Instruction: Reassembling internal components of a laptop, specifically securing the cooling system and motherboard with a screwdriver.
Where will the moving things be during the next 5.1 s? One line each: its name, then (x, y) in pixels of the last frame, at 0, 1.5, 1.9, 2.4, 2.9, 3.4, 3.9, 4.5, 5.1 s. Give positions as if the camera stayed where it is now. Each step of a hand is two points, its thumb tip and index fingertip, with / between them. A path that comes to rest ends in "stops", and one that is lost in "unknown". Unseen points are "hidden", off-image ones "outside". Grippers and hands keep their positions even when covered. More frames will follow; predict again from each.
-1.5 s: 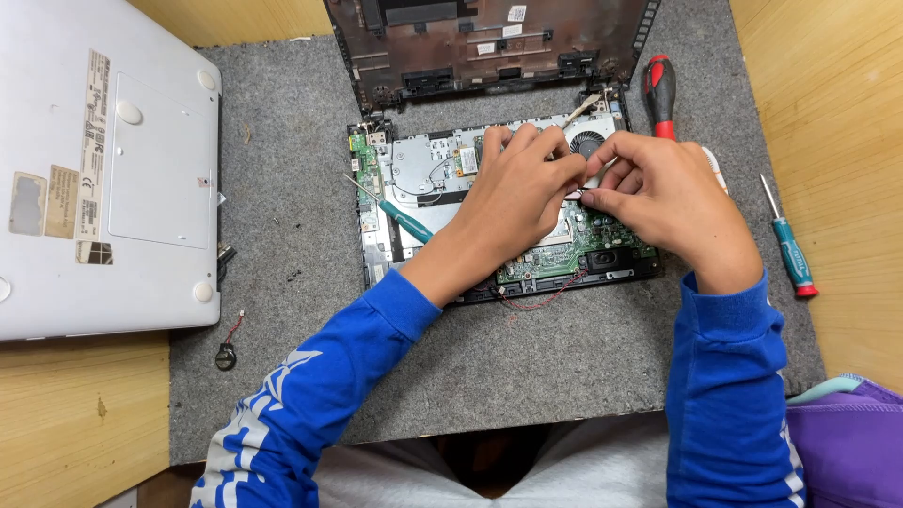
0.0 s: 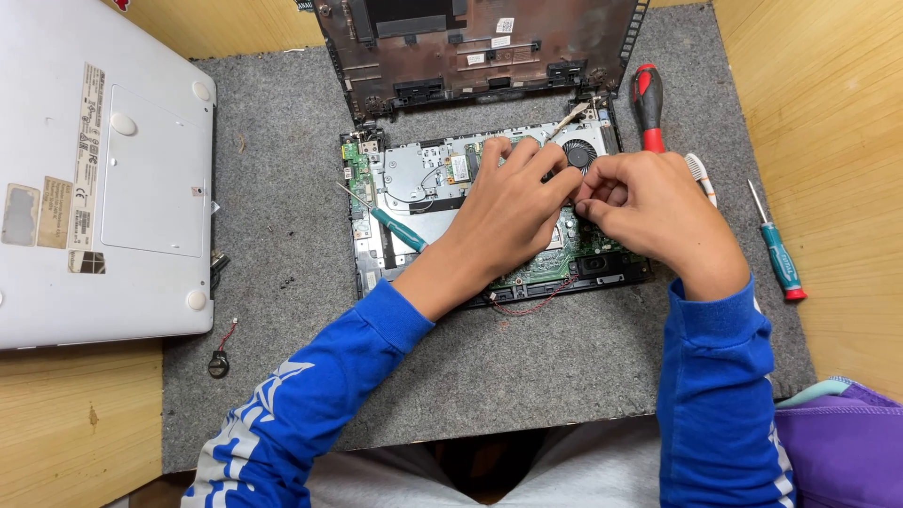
left hand: (554, 191)/(562, 194) (573, 187)/(571, 191) (562, 187)/(573, 195) (572, 189)/(574, 194) (570, 190)/(575, 192) (568, 189)/(576, 197) (569, 193)/(574, 203) (565, 214)/(573, 216) (565, 205)/(569, 210)
right hand: (592, 208)/(587, 214) (609, 170)/(604, 162) (607, 169)/(603, 163) (603, 169)/(599, 163) (599, 171)/(597, 165) stops

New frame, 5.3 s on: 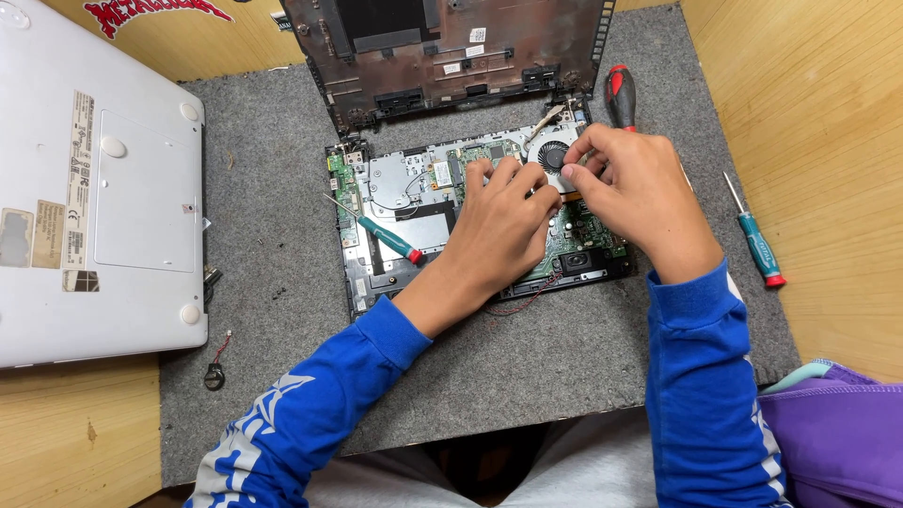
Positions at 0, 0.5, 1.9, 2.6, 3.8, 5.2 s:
left hand: (544, 204)/(546, 210) (546, 205)/(548, 210) (552, 246)/(554, 234) (537, 208)/(550, 209) (540, 204)/(554, 202) (541, 211)/(555, 198)

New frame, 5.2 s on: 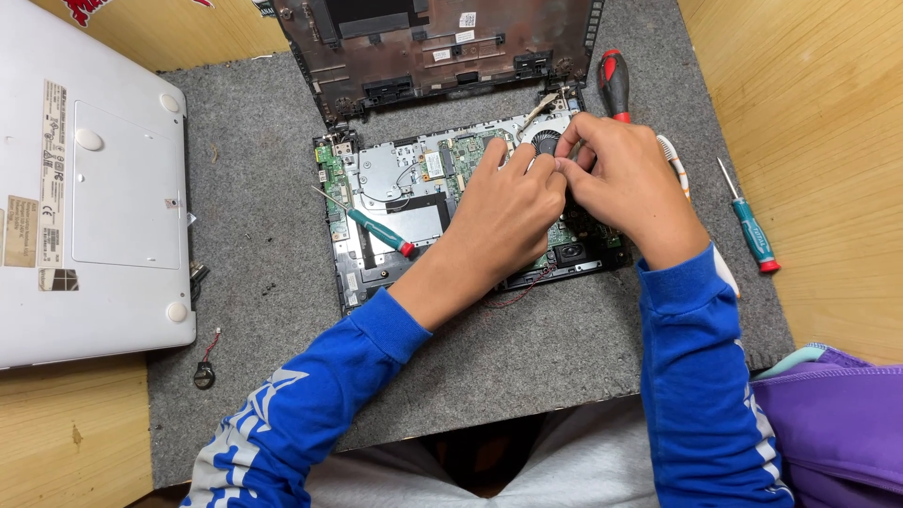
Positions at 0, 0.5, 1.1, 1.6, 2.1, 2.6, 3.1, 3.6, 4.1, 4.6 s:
left hand: (534, 201)/(548, 187) (535, 202)/(549, 187) (534, 205)/(546, 192) (533, 205)/(544, 195) (534, 207)/(544, 194) (536, 203)/(549, 186) (535, 207)/(545, 193) (537, 204)/(549, 196) (535, 212)/(547, 208) (522, 167)/(528, 153)
right hand: (560, 168)/(563, 162) (561, 168)/(564, 161) (561, 167)/(566, 160) (560, 168)/(564, 160) (559, 169)/(563, 160) (561, 167)/(566, 160) (558, 167)/(566, 162) (559, 168)/(565, 160) (559, 169)/(566, 160) (562, 172)/(553, 131)

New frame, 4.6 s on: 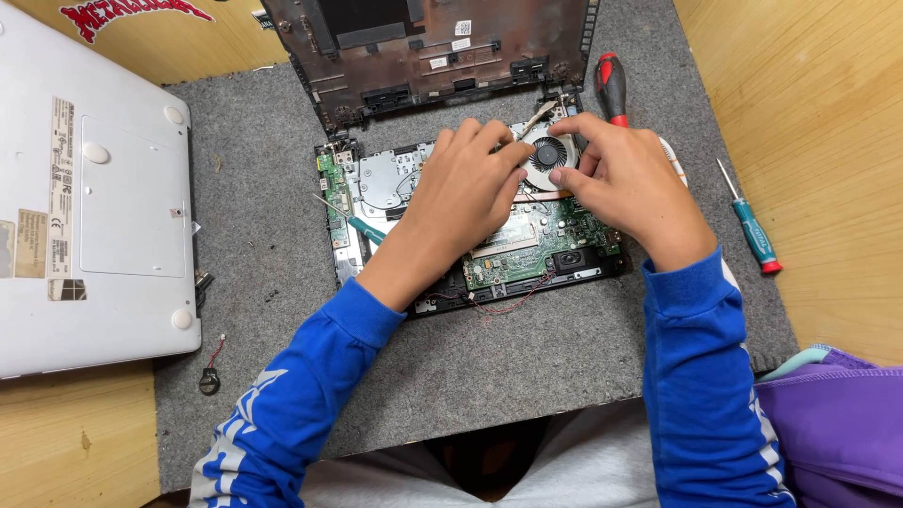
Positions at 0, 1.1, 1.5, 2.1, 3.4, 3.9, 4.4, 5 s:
red and black screwdriver: (610, 113) (610, 113) (610, 113) (610, 113) (610, 113) (698, 109) (704, 174) (579, 169)
left hand: (520, 171)/(526, 157) (505, 154)/(516, 145) (515, 162)/(520, 140) (515, 158)/(516, 148) (527, 163)/(527, 152) (285, 119)/(316, 124) (359, 250)/(356, 239) (344, 264)/(338, 278)
right hand: (561, 175)/(551, 135) (536, 187)/(539, 131) (538, 182)/(543, 123) (531, 182)/(535, 124) (609, 124)/(607, 87) (694, 106)/(726, 79) (749, 149)/(746, 120) (637, 120)/(648, 97)

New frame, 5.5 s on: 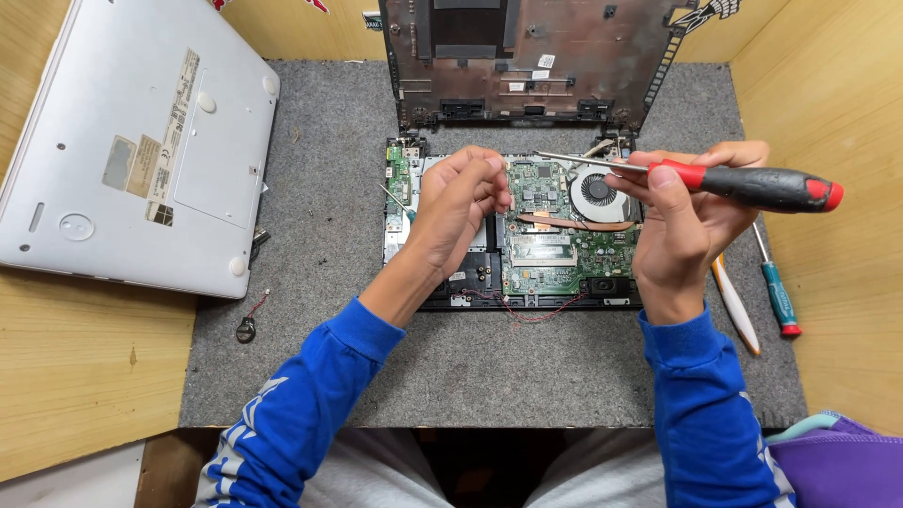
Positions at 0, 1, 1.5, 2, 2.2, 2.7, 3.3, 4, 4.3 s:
red and black screwdriver: (677, 174) (546, 168) (543, 167) (503, 182) (538, 173) (749, 93) (743, 64) (731, 69) (731, 70)
tiny screw: hidden (483, 169) (483, 164) (476, 151) (490, 143) (620, 142) (610, 157) stops
left hand: (500, 163)/(500, 168) (479, 161)/(478, 171) (478, 161)/(478, 169) (473, 152)/(475, 164) (459, 145)/(487, 149) (589, 217)/(597, 196) (598, 224)/(605, 190) stops
right hand: (660, 169)/(709, 165) (584, 206)/(632, 199) (584, 203)/(632, 199) (557, 224)/(612, 215) (600, 206)/(649, 198) (764, 72)/(790, 81) (733, 77)/(750, 80) (723, 80)/(739, 88) (722, 84)/(740, 89)

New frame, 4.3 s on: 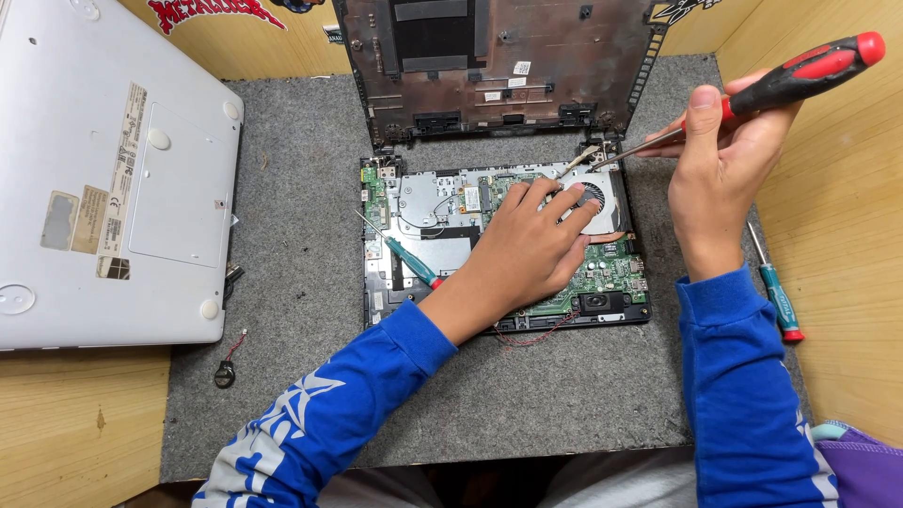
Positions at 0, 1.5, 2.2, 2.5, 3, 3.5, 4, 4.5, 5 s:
red and black screwdriver: (724, 109) (717, 117) (717, 118) (725, 114) (704, 129) (701, 133) (698, 136) (716, 132) (728, 125)
left hand: (586, 241)/(593, 204) (587, 242)/(594, 204) (586, 242)/(594, 204) (585, 241)/(594, 205) (566, 196)/(567, 168) (557, 198)/(561, 202) (557, 201)/(562, 201) (564, 206)/(564, 188) (562, 222)/(576, 198)
right hand: (711, 91)/(731, 94) (701, 96)/(723, 101) (701, 96)/(726, 99) (711, 94)/(732, 101) (729, 95)/(731, 103) (706, 103)/(719, 114) (698, 106)/(716, 120) (714, 103)/(732, 115) (721, 102)/(742, 111)

